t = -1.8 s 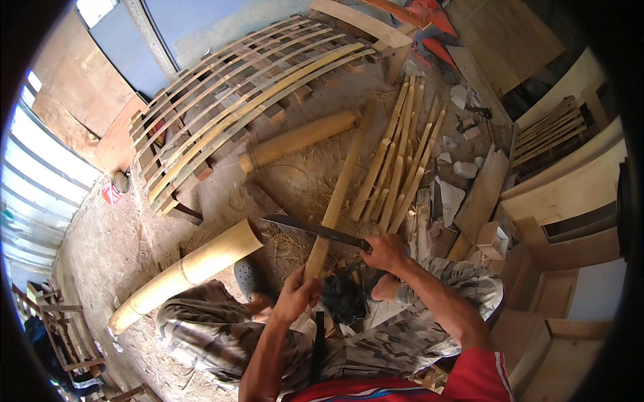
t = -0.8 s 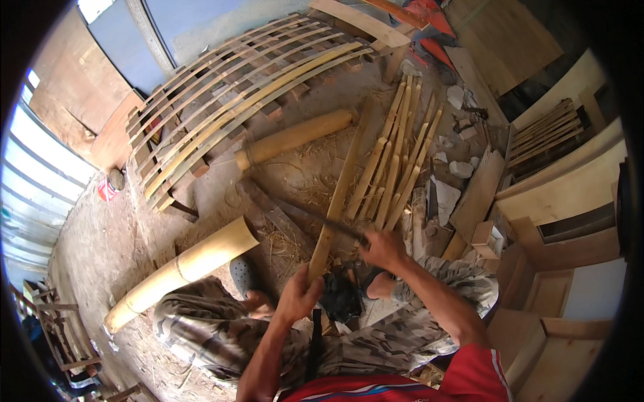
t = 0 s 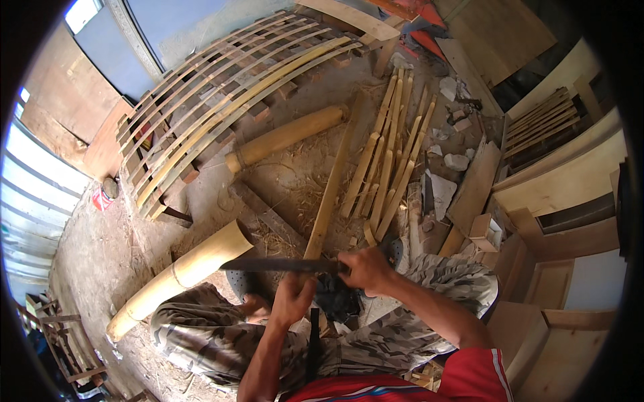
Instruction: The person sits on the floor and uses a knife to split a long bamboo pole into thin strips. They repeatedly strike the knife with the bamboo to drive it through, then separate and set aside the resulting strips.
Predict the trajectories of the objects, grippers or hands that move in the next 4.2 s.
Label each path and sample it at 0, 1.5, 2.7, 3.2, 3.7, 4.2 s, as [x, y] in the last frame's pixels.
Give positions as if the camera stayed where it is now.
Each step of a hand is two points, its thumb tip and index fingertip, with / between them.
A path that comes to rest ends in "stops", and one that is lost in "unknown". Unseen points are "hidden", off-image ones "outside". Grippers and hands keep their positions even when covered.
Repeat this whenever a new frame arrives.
long dark machete knife: [292, 265] [303, 251] [323, 221] [333, 213] [307, 233] [302, 237]
left hand: [311, 278]/[310, 275] [305, 279]/[308, 277] [293, 275]/[298, 270] [291, 280]/[297, 275] [304, 285]/[307, 274] [297, 281]/[299, 277]
right hand: [343, 265]/[349, 256] [341, 275]/[347, 264] [355, 246]/[361, 236] [364, 231]/[371, 227] [348, 268]/[354, 259] [344, 270]/[352, 261]

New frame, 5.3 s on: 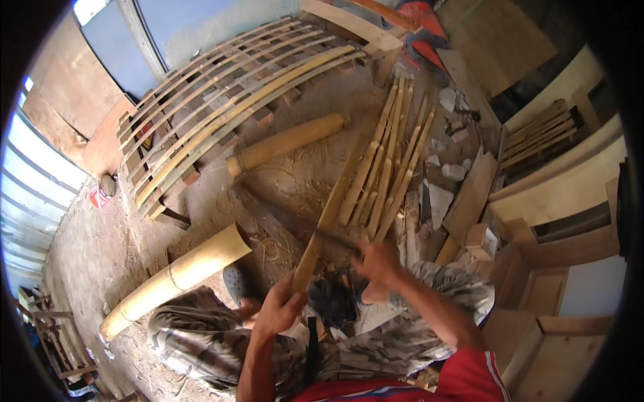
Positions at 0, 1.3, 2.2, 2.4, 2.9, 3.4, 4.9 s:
long dark machete knife: [317, 232] [308, 250] [310, 234] [291, 259] [294, 257] [284, 266] [297, 250]
left hand: [304, 292]/[305, 279] [302, 297]/[301, 283] [301, 294]/[306, 277] [304, 293]/[308, 277] [297, 290]/[302, 276] [293, 286]/[299, 273] [285, 286]/[295, 273]

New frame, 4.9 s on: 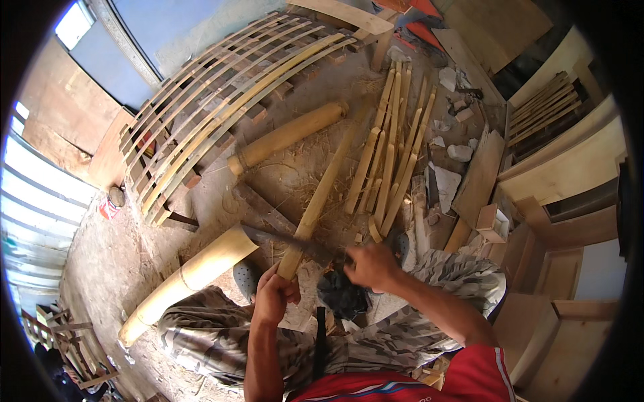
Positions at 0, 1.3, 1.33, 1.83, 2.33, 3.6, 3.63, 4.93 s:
long dark machete knife: [300, 244] [317, 210] [314, 222] [338, 194] [359, 169] [353, 207] [356, 218] [335, 205]
long flat bamboo strip: [321, 196] [324, 194] [322, 193] [327, 195] [332, 214] [331, 235] stops
left hand: [286, 282]/[296, 268] [284, 280]/[290, 275] [283, 280]/[290, 274] [284, 288]/[292, 279] [315, 268]/[318, 278] [326, 298]/[327, 287] [325, 299]/[325, 289] [314, 301]/[314, 281]
right hand: [349, 268]/[350, 256] [352, 252]/[358, 242] [351, 253]/[356, 243] [381, 214]/[387, 218] [346, 210]/[349, 214] [345, 245]/[354, 245] [349, 250]/[358, 250] [364, 241]/[370, 231]

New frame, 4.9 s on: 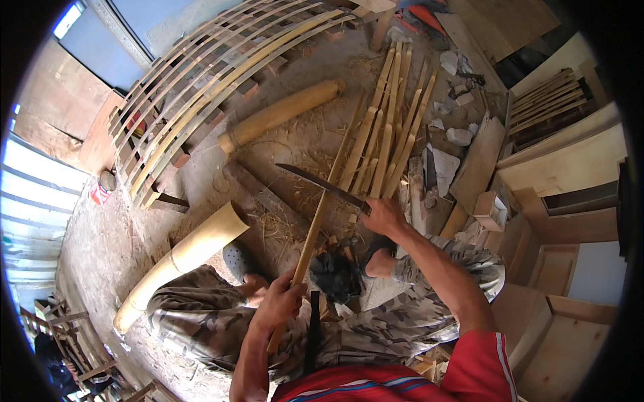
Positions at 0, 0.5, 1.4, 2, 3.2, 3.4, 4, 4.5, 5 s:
long dark machete knife: [327, 186] [308, 225] [344, 158] [382, 133] [374, 133] [386, 122] [288, 214] [269, 260] [304, 191]
long flat bamboo strip: [319, 216] [319, 216] [320, 205] [320, 200] [332, 209] [335, 200] [319, 191] [310, 185] [314, 185]
left hand: [304, 288]/[305, 266] [304, 290]/[303, 264] [298, 292]/[300, 268] [294, 296]/[294, 274] [298, 315]/[285, 294] [303, 304]/[293, 281] [312, 288]/[312, 260] [311, 280]/[305, 254] [309, 286]/[304, 256]
right hand: [357, 224]/[364, 214] [353, 236]/[357, 227] [369, 190]/[377, 188] [381, 158]/[386, 165] [343, 178]/[351, 180] [350, 164]/[359, 169] [337, 248]/[354, 240] [333, 265]/[344, 253] [356, 222]/[368, 214]

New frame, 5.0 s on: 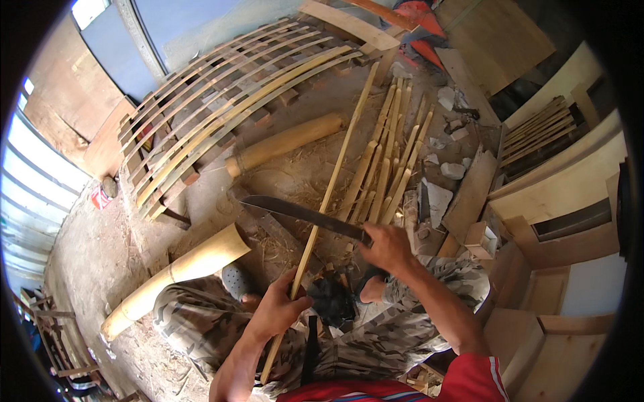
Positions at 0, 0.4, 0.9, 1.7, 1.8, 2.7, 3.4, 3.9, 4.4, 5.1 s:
long dark machete knife: [310, 216] [326, 212] [360, 177] [359, 167] [386, 136] [417, 89] [416, 92] [304, 186] [284, 244] [314, 174]
long flat bamboo strip: [322, 211] [331, 218] [342, 210] [340, 203] [344, 205] [330, 191] [340, 194] [326, 196] [319, 204] [323, 204]
left hand: [313, 301]/[308, 275] [314, 309]/[309, 278] [311, 312]/[308, 280] [304, 316]/[302, 286] [303, 318]/[301, 288] [282, 332]/[289, 311] [308, 286]/[321, 281] [314, 269]/[317, 253] [320, 280]/[312, 247] [316, 286]/[307, 249]
right hand: [357, 247]/[368, 240] [371, 235]/[379, 228] [395, 212]/[400, 202] [404, 179]/[408, 176] [415, 166]/[420, 165] [401, 118]/[399, 129] [370, 121]/[369, 123] [344, 226]/[360, 220] [338, 244]/[350, 235] [359, 206]/[369, 200]

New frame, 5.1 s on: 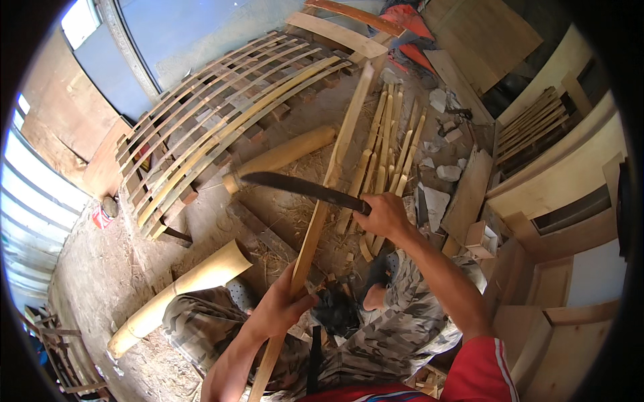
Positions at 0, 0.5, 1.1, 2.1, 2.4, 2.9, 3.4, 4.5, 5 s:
long dark machete knife: [309, 189] [319, 217] [321, 189] [324, 184] [346, 162] [364, 158] [342, 185] [419, 112] [418, 125]
long flat bamboo strip: [318, 219] [325, 215] [329, 221] [323, 220] [329, 218] [346, 212] [343, 206] [348, 198] [350, 200]
left hand: [316, 300]/[306, 264] [322, 305]/[311, 271] [323, 307]/[312, 272] [315, 307]/[307, 277] [318, 308]/[312, 280] [325, 309]/[319, 278] [317, 317]/[312, 286] [292, 335]/[302, 320] [295, 346]/[307, 337]
right hand: [354, 218]/[364, 212] [360, 220]/[364, 212] [362, 217]/[367, 209] [360, 218]/[365, 209] [369, 208]/[376, 205] [391, 193]/[399, 194] [386, 194]/[394, 189] [388, 138]/[395, 141] [380, 144]/[381, 147]

